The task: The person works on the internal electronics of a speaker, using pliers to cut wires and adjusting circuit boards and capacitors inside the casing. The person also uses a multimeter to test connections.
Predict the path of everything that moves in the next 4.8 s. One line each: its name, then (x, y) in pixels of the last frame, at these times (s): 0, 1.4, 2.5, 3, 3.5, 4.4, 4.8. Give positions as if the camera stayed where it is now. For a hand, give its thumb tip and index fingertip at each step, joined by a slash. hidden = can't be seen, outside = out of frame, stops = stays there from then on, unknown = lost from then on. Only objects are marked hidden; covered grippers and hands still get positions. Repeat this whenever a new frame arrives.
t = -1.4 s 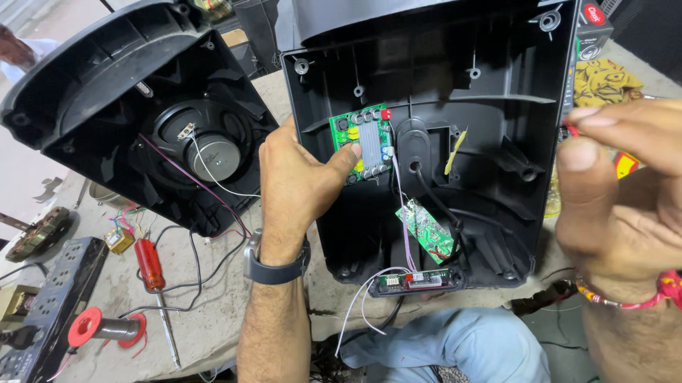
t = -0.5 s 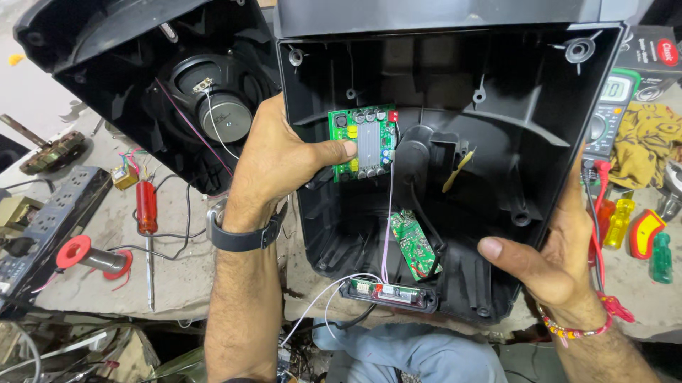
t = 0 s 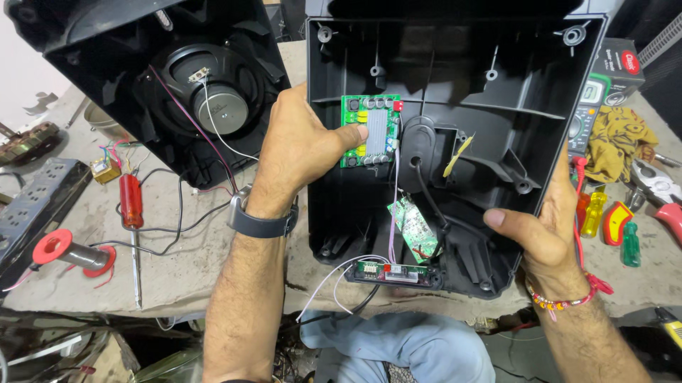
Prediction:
black plastic speaker rear casing: (442, 144) hidden hidden hidden hidden (434, 173) (423, 188)
green amplifier board with heatsink: (371, 132) hidden hidden hidden hidden (364, 139) (363, 149)
small power supply board with yellow transformer: (413, 228) (413, 228) (413, 228) (411, 242) (447, 234) (414, 235) (421, 238)
narrow black control panel module with wires: (394, 273) (402, 281) (386, 291) stops
right hand: (495, 223)/(525, 121) (417, 304)/(414, 274) (430, 266)/(427, 248) (465, 289)/(427, 241) (477, 297)/(471, 219) (438, 253)/(436, 211) (435, 274)/(466, 200)

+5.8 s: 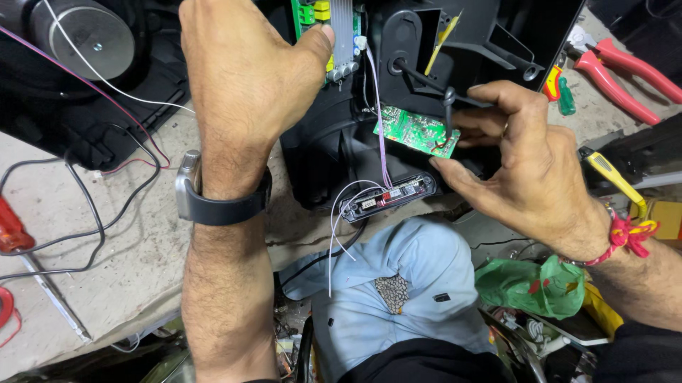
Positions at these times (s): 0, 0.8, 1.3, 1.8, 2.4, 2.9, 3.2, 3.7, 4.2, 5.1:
black plastic speaker rear casing: (421, 64) (420, 61) (420, 49) (423, 42) (427, 45) (425, 56) (422, 60) (425, 57) (430, 39) (427, 40)
green amplifier board with heatsink: (334, 34) (334, 33) (332, 26) (333, 18) (336, 19) (342, 21) (339, 22) (335, 21) (338, 14) (339, 13)
small power supply board with yellow transformer: (417, 132) (414, 125) (422, 127) (427, 76) (438, 66) (420, 120) (416, 123) (390, 134) (367, 143) (379, 133)
left hand: (321, 30)/(278, 22) (317, 34)/(271, 6) (320, 27)/outside (322, 24)/outside (323, 31)/outside (329, 29)/(289, 11) (327, 23)/(295, 19) (324, 24)/(282, 10) (324, 22)/outside (330, 25)/outside
right hand: (443, 161)/(485, 91) (442, 148)/(489, 103) (449, 149)/(509, 95) (453, 74)/(483, 33) (465, 47)/outside (451, 128)/(456, 105) (455, 147)/(455, 127) (389, 146)/(398, 136) (396, 142)/(357, 112) (386, 135)/(397, 93)

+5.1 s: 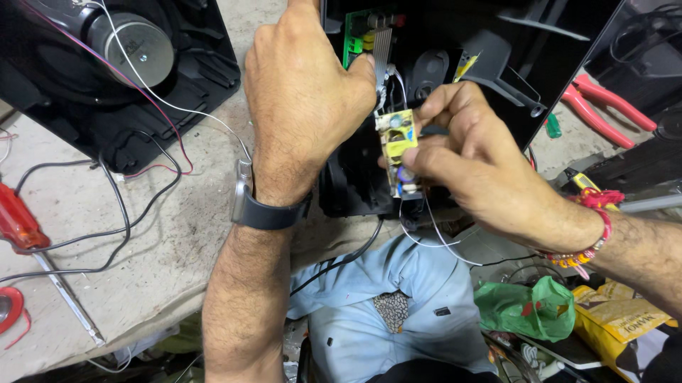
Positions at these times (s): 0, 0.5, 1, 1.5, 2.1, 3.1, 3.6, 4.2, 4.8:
black plastic speaker rear casing: (448, 74) (454, 70) (454, 82) (440, 86) (442, 90) (443, 90) (441, 95) (420, 90) (428, 83)
small power supply board with yellow transformer: (401, 152) (443, 64) (448, 52) (382, 166) (395, 166) (395, 166) (395, 166) (387, 160) (424, 151)
narrow black control panel module with wires: (422, 181) (422, 181) (422, 181) (422, 181) (451, 155) (517, 136) (355, 204) stops
left hand: (363, 56)/(322, 4) (363, 55)/(324, 3) (357, 57)/outside (358, 62)/(319, 21) (359, 60)/(319, 25) (360, 60)/(319, 44) (359, 60)/(318, 38) (358, 49)/outside (359, 45)/(324, 12)
right hand: (409, 154)/(420, 117) (459, 96)/(452, 44) (482, 82)/(487, 35) (379, 195)/(395, 175) (455, 204)/(478, 159) (522, 172)/(539, 150) (358, 270)/(350, 248) (401, 192)/(448, 139) (446, 165)/(463, 138)

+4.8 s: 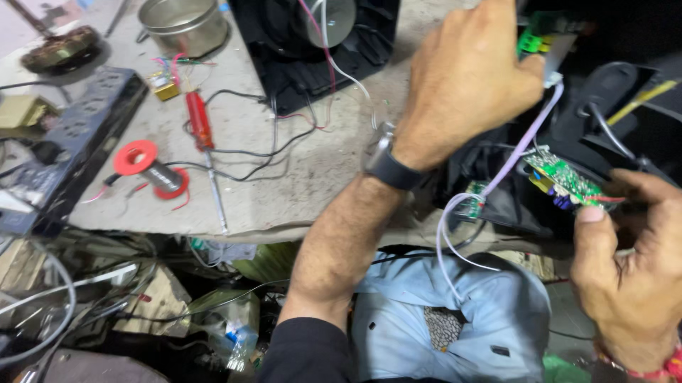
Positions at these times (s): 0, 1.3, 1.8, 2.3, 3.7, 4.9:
black plastic speaker rear casing: (597, 112) (635, 80) (619, 98) (612, 121) (628, 96) (628, 98)
green amplifier board with heatsink: (550, 46) (537, 55) (534, 57) (538, 70) (541, 62) (545, 61)
small power supply board with yellow transformer: (565, 181) (632, 103) (581, 167) (525, 172) outside outside
left hand: (530, 54)/(504, 13) (522, 61)/outside (522, 62)/(495, 4) (531, 66)/(492, 52) (525, 69)/(499, 16) (528, 69)/(497, 24)
right hand: (583, 206)/(617, 185) outside (630, 144)/(628, 113) (499, 210)/(526, 191) (656, 83)/outside (679, 93)/outside

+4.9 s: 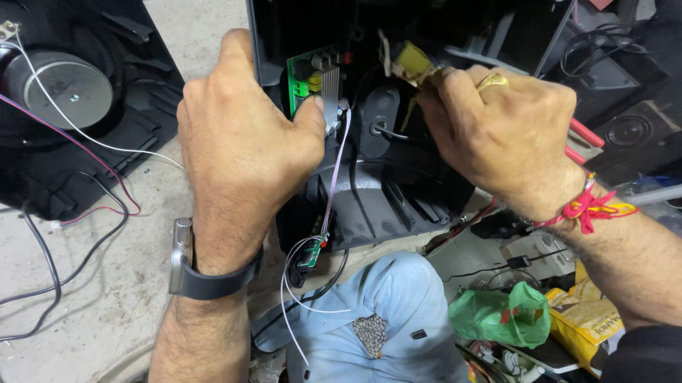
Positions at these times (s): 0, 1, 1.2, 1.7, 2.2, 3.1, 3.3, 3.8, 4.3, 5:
black plastic speaker rear casing: (394, 106) (393, 103) (392, 106) (388, 118) (373, 105) (370, 113) (368, 111) (359, 107) (327, 109) (372, 102)
green amplifier board with heatsink: (321, 89) (320, 89) (318, 91) (318, 93) (306, 90) (299, 95) (298, 98) (301, 96) (273, 96) (304, 86)
small power supply board with yellow transformer: (413, 64) (411, 54) (406, 58) (424, 82) (401, 91) (397, 104) (392, 112) (364, 177) (362, 182) (362, 182)
red-handled pliers: (581, 140) (581, 140) (581, 140) (581, 140) (581, 140) (581, 140) (581, 140) (581, 140) (558, 114) (605, 104)
yellow patterned cloth: hidden hidden hidden hidden hidden (498, 80) (498, 80) (498, 80) (498, 80) (528, 49)
left hand: (310, 99)/(262, 65) (313, 101)/(263, 67) (310, 100)/(259, 68) (309, 101)/(265, 62) (300, 99)/(256, 72) (295, 99)/(258, 58) (294, 101)/(254, 56) (293, 101)/(258, 60) (254, 124)/(200, 104) (298, 94)/(260, 43)
right hand: (428, 91)/(445, 76) (431, 85)/(435, 79) (427, 87)/(437, 80) (449, 108)/(449, 77) (398, 128)/(413, 99) (414, 151)/(431, 113) (417, 162)/(444, 123) (385, 203)/(394, 189) (557, 130)/(567, 119) (601, 137)/(580, 141)

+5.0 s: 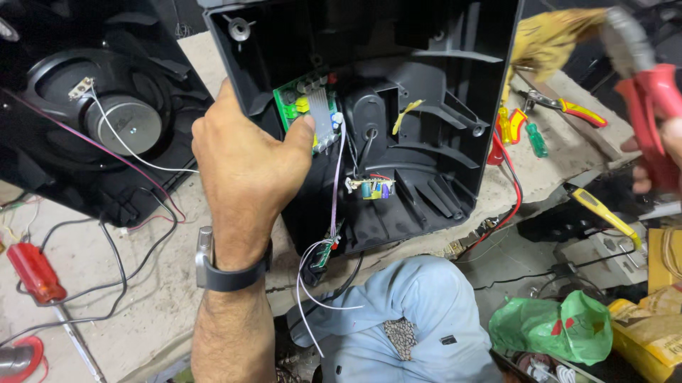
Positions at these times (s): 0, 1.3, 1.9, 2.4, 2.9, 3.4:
black plastic speaker rear casing: (373, 117) (372, 114) (362, 118) (372, 126) (381, 127) (359, 113)
green amplifier board with heatsink: (310, 110) (308, 110) (308, 114) (315, 119) (326, 113) (305, 113)
red-handled pliers: (648, 90) (647, 97) (422, 86) (446, 88) (472, 91) (543, 190)
yellow patterned cloth: (552, 40) (574, 128) stops
left hand: (305, 117)/(270, 77) (304, 121)/(261, 84) (305, 118)/(263, 93) (313, 127)/(274, 89) (316, 124)/(276, 92) (298, 117)/(248, 82)
right hand: (647, 127)/(625, 131) (645, 135)/(641, 91) (483, 61)/(500, 21) unknown

